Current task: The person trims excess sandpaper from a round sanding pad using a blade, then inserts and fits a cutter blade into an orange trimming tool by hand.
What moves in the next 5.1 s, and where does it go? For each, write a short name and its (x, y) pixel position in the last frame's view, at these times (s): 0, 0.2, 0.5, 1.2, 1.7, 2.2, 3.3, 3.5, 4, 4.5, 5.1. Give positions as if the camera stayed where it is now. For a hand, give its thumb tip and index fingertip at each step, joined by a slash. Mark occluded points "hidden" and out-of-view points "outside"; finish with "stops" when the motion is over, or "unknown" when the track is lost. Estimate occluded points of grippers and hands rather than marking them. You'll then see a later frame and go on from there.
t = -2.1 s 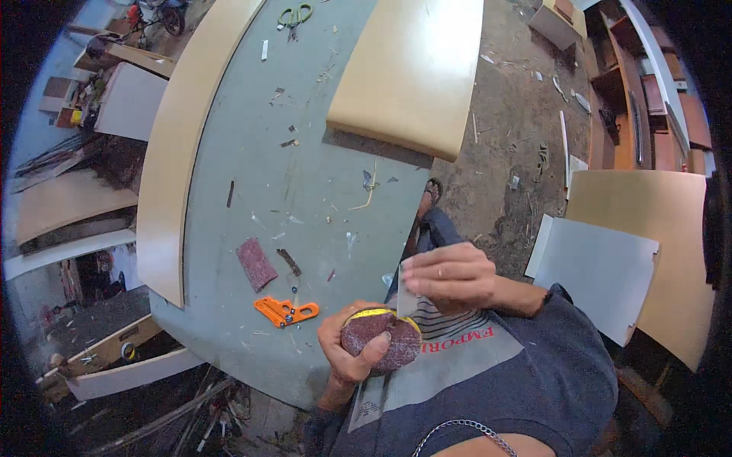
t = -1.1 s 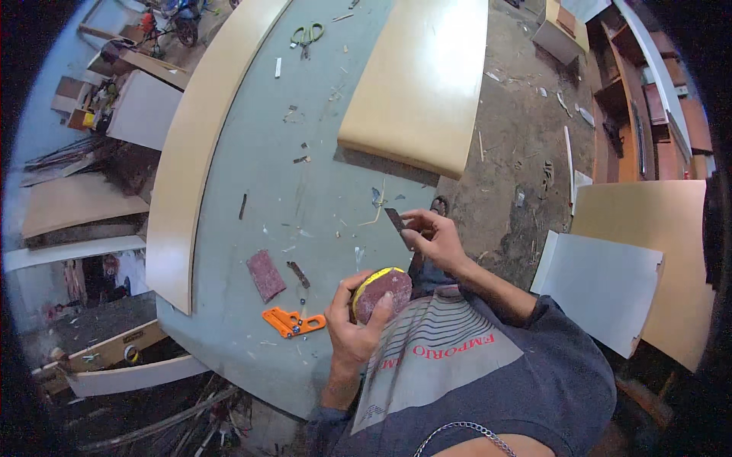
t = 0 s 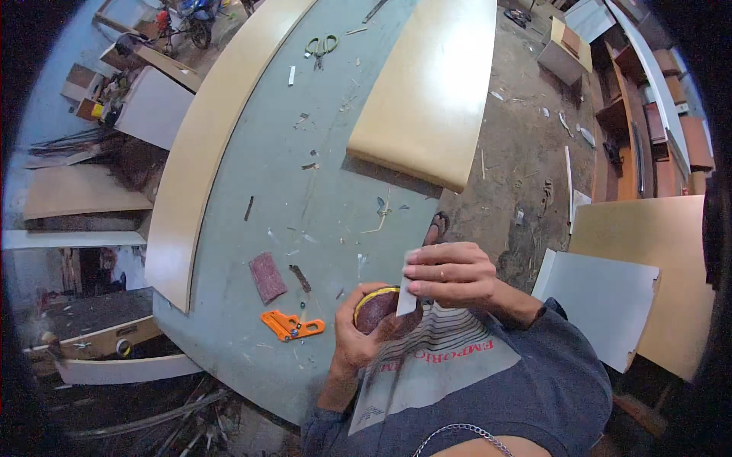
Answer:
round sanding pad with yellow rim and black back: (385, 312) (383, 318) (383, 323) (384, 339) (382, 340) (384, 342) (352, 261) stops
steel cutter blade: (407, 286) (402, 296) (401, 300) (405, 316) (403, 318) (406, 301) (351, 231) (349, 237) (355, 251) (346, 271) (346, 306)
left hand: (396, 312)/(388, 291) (394, 322)/(383, 297) (400, 329)/(386, 302) (391, 335)/(387, 317) (389, 334)/(384, 316) (395, 338)/(392, 324) (354, 247)/(354, 248) (352, 247)/(353, 253) (353, 259)/(335, 265) (315, 320)/(299, 325) (315, 339)/(302, 338)
right hand: (422, 280)/(414, 281) (418, 295)/(409, 298) (419, 306)/(409, 300) (422, 315)/(413, 312) (420, 323)/(410, 315) (419, 298)/(411, 297) (354, 226)/(356, 224) (351, 234)/(349, 232) (360, 247)/(338, 239) (343, 264)/(344, 258) (344, 302)/(349, 297)

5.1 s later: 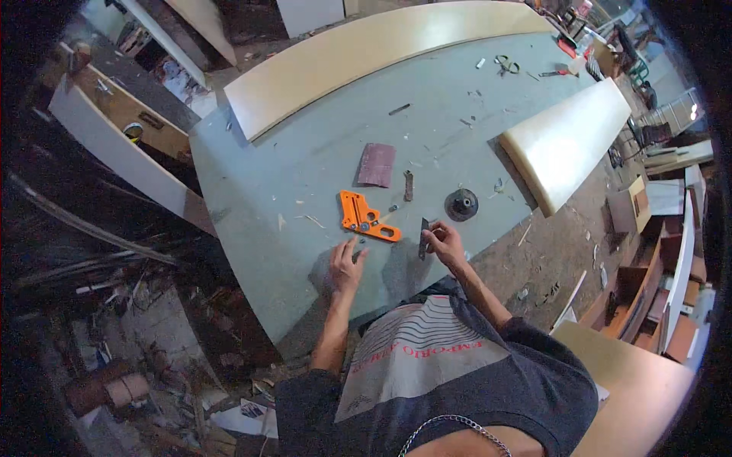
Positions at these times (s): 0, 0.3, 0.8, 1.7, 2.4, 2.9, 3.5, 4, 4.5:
steel cutter blade: (423, 238) (414, 227) (382, 216) (368, 221) (367, 205) (365, 208) (356, 196) (356, 202) (359, 212)
left hand: (368, 250)/(356, 240) (366, 249)/(357, 244) (356, 242)/(351, 240) (349, 240)/(345, 239) (344, 241)/(342, 240) (322, 243)/(325, 244) (333, 239)/(335, 242) (353, 243)/(349, 243) (353, 243)/(347, 243)
right hand: (427, 232)/(430, 233) (416, 220)/(420, 221) (385, 211)/(387, 209) (382, 213)/(377, 207) (377, 201)/(375, 200) (368, 198)/(365, 194) (355, 179)/(347, 174) (354, 182)/(348, 179) (357, 200)/(353, 193)

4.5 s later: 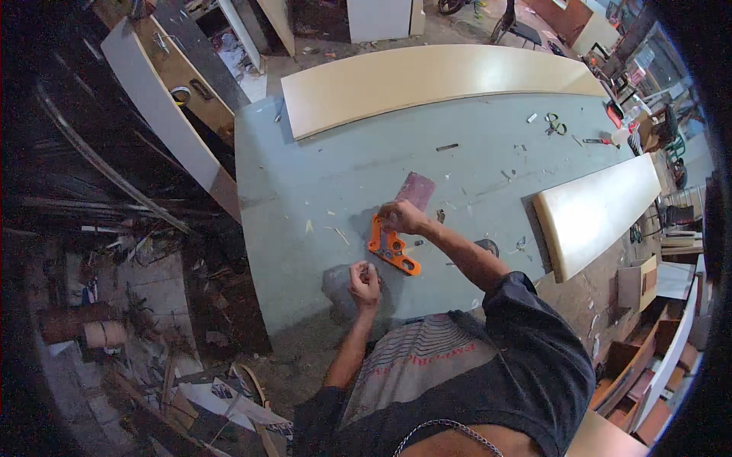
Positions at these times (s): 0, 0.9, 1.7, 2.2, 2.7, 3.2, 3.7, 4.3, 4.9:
steel cutter blade: (383, 236) (384, 238) (382, 239) (382, 233) (383, 221) (378, 230) (381, 235) stops
right hand: (385, 224)/(382, 216) (387, 222)/(385, 215) (391, 243)/(385, 231) (388, 222)/(394, 215) (390, 202)/(388, 199) (380, 211)/(377, 206) (380, 219)/(379, 213) (382, 227)/(379, 217) (386, 229)/(381, 220)

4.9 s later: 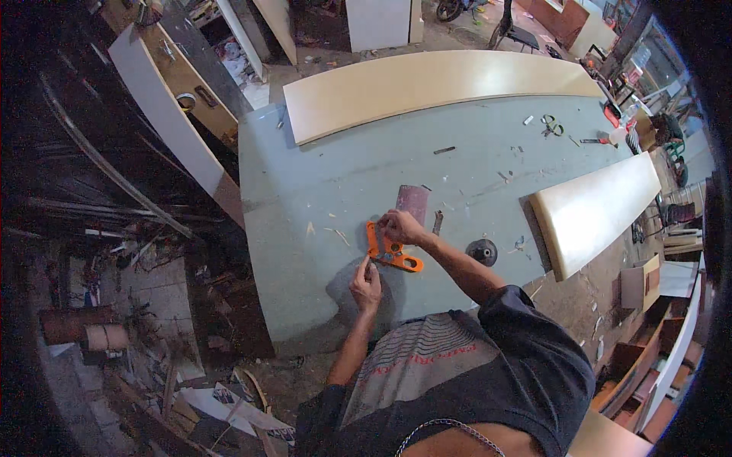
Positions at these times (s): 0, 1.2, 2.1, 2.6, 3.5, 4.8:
steel cutter blade: (380, 241) (379, 243) (384, 247) (386, 259) (393, 273) (401, 274)
orange trimming tool: (389, 249) (384, 246) (387, 253) (391, 264) (399, 284) (404, 288)
left hand: (373, 265)/(366, 257) (376, 266)/(368, 254) (373, 254)/(365, 248) (378, 261)/(377, 261) (387, 270)/(386, 266) (398, 272)/(397, 265)
right hand: (385, 232)/(380, 223) (390, 265)/(387, 252) (406, 276)/(406, 265) (405, 287)/(407, 278) (419, 294)/(415, 296) (423, 276)/(416, 272)

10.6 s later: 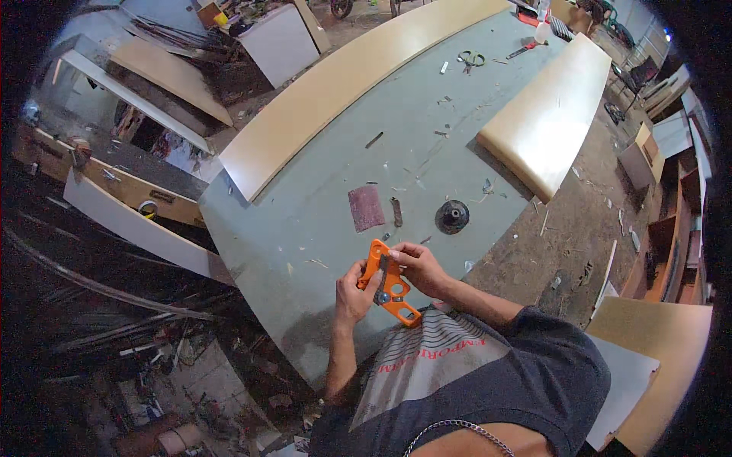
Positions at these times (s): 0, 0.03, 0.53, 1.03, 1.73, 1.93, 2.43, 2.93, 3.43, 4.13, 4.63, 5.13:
steel cutter blade: (382, 272) (382, 272) (382, 270) (382, 271) (382, 271) (381, 271) (381, 271) (380, 270) (364, 283) (366, 280) (377, 270) (380, 268)
orange trimming tool: (389, 284) (389, 284) (389, 282) (389, 282) (389, 283) (389, 282) (388, 282) (386, 283) (375, 293) (377, 292) (386, 283) (389, 281)
left hand: (378, 271)/(375, 265) (378, 272)/(375, 264) (380, 269)/(373, 263) (380, 271)/(374, 262) (379, 271)/(375, 266) (380, 271)/(381, 265) (381, 272)/(381, 263) (382, 271)/(382, 262) (365, 285)/(365, 275) (366, 283)/(366, 273) (377, 273)/(377, 264) (381, 271)/(380, 264)
right hand: (394, 252)/(389, 255) (394, 252)/(389, 255) (392, 252)/(389, 256) (390, 254)/(388, 263) (389, 260)/(386, 261) (392, 257)/(389, 262) (391, 255)/(387, 265) (403, 241)/(388, 257) (414, 235)/(414, 232) (381, 215)/(384, 208) (384, 243)/(385, 240) (389, 258)/(384, 255)

